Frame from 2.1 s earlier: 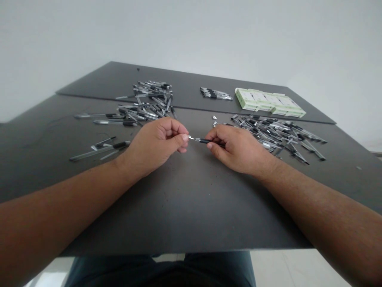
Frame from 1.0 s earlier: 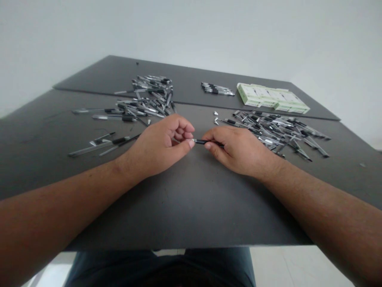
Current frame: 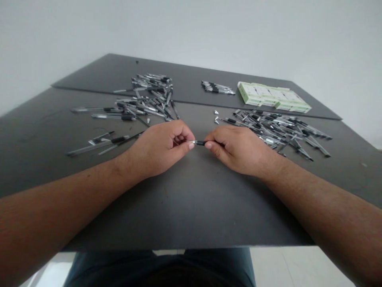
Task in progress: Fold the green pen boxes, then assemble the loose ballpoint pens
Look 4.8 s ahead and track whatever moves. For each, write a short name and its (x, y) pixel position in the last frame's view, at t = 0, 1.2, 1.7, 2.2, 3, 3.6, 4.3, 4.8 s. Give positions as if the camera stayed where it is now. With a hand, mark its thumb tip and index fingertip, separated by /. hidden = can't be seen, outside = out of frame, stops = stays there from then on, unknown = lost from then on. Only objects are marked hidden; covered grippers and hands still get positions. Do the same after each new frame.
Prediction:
clear pen with black grip: (214, 144) (214, 146) (214, 146) (214, 147) (219, 138) stops
silver cone pen tip: (193, 143) (193, 143) (194, 143) (194, 144) (198, 132) (196, 135) (195, 135) (197, 133)
clear pen cap with black clip: (104, 135) (104, 135) (104, 135) (104, 135) (104, 135) (151, 135) (181, 125) (186, 130)
left hand: (191, 144)/(189, 145) (190, 144)/(189, 145) (190, 144)/(189, 145) (189, 144)/(189, 145) (152, 116)/(158, 116) (147, 139)/(149, 139) (184, 130)/(179, 122) (187, 133)/(180, 126)
right hand: (204, 145)/(202, 147) (202, 148)/(202, 149) (203, 148)/(202, 149) (203, 148)/(201, 151) (209, 138)/(205, 139) (208, 141)/(204, 141) stops

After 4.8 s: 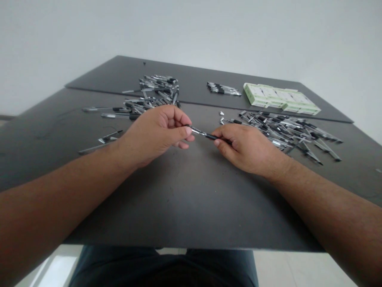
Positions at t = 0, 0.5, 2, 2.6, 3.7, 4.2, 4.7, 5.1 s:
clear pen with black grip: (223, 140) (219, 140) (222, 140) (221, 141) (230, 96) (226, 93) stops
clear pen cap with black clip: (194, 130) (195, 134) (199, 136) (199, 137) (217, 95) (216, 93) (215, 92) hidden
left hand: (194, 133)/(187, 126) (193, 136)/(195, 132) (194, 138)/(190, 141) (197, 140)/(190, 143) (194, 141)/(192, 145) (195, 143)/(193, 148) stops
right hand: (216, 140)/(208, 141) (214, 141)/(206, 141) (216, 141)/(207, 140) (215, 141)/(207, 142) (231, 101)/(228, 101) (228, 96)/(227, 96) (228, 94)/(229, 95) (244, 111)/(243, 113)

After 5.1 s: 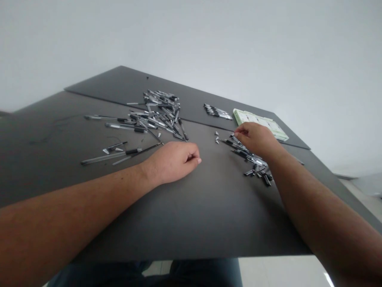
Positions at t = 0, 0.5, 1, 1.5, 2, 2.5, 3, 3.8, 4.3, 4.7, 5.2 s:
clear pen barrel with black grip: (234, 145) (237, 144) (239, 141) (244, 143) (241, 145) (238, 147) (237, 148) (236, 150) (234, 153) stops
thin black ink refill: (138, 154) (138, 154) (138, 154) (138, 154) hidden hidden hidden (179, 159) (190, 146) (185, 139) (195, 139)
left hand: (195, 159)/(195, 163) (194, 160)/(193, 164) (197, 163)/(196, 167) (195, 166)/(195, 169) (171, 141)/(172, 144) (154, 147)/(144, 148) (152, 147)/(147, 149) (168, 160)/(168, 161) (188, 146)/(194, 146) (190, 141)/(191, 139) (187, 130)/(182, 126)
right hand: (235, 134)/(233, 134) (231, 144)/(230, 143) (232, 142)/(230, 141) (234, 142)/(233, 141) (232, 144)/(230, 143) (230, 146)/(229, 145) (229, 147)/(227, 147) (228, 149)/(225, 148) (226, 153)/(224, 152) stops

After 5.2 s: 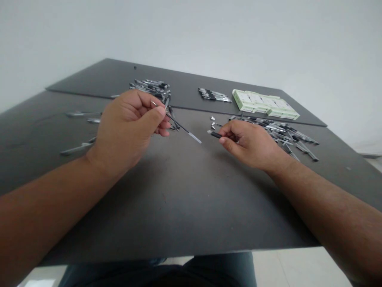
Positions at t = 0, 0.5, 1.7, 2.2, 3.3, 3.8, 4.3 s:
clear pen barrel with black grip: (229, 140) (229, 141) (227, 142) (226, 143) (218, 151) (216, 153) (215, 153)
thin black ink refill: (176, 123) (176, 119) (180, 122) (198, 138) (193, 149) stops
left hand: (168, 114)/(161, 109) (168, 109)/(158, 106) (171, 113)/(162, 110) (183, 139)/(183, 137) (185, 151)/(185, 151) (184, 151)/(184, 152) (184, 152)/(185, 155)
right hand: (221, 140)/(221, 140) (221, 141)/(220, 141) (219, 143)/(218, 143) (219, 144)/(217, 144) (212, 153)/(210, 153) (210, 155)/(208, 154) (210, 155)/(207, 155)

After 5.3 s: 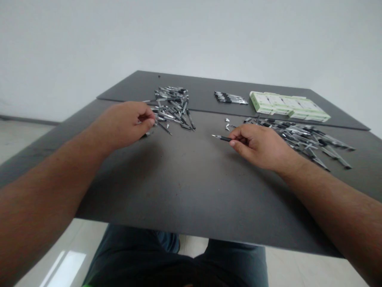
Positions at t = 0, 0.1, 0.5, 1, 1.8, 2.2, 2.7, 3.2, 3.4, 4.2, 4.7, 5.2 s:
clear pen barrel with black grip: (132, 139) (132, 139) (144, 141) (197, 139) (192, 141) stops
silver cone pen tip: hidden hidden hidden hidden hidden hidden hidden hidden hidden (198, 128) (202, 130) (207, 130)
left hand: (155, 123)/(150, 123) (150, 128)/(144, 127) (153, 142)/(150, 142) (202, 136)/(197, 137) (182, 124)/(187, 126) (185, 126)/(189, 128) (186, 128)/(194, 131) (185, 132)/(185, 134) (185, 131)/(185, 134) (195, 126)/(198, 126) (198, 130)/(198, 130) (205, 131)/(204, 130)

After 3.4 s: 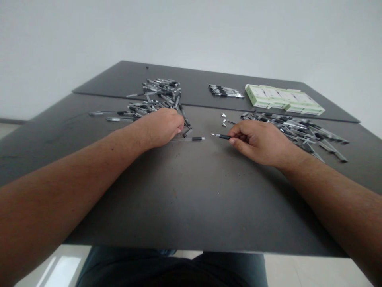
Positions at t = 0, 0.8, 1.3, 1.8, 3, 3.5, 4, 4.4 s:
silver cone pen tip: hidden (193, 124) (197, 126) (202, 127) (210, 137) stops
left hand: (178, 128)/(178, 131) (189, 123)/(193, 122) (193, 127)/(193, 127) (200, 128)/(199, 127) (206, 137)/(204, 138) (207, 140)/(209, 130) (205, 138)/(204, 141) (205, 140)/(205, 142)
right hand: (231, 141)/(228, 139) (230, 141)/(226, 140) (229, 141)/(226, 141) (229, 139)/(226, 139) (224, 143)/(220, 143) (226, 142)/(221, 142) (225, 142)/(223, 143) (224, 141)/(223, 145)

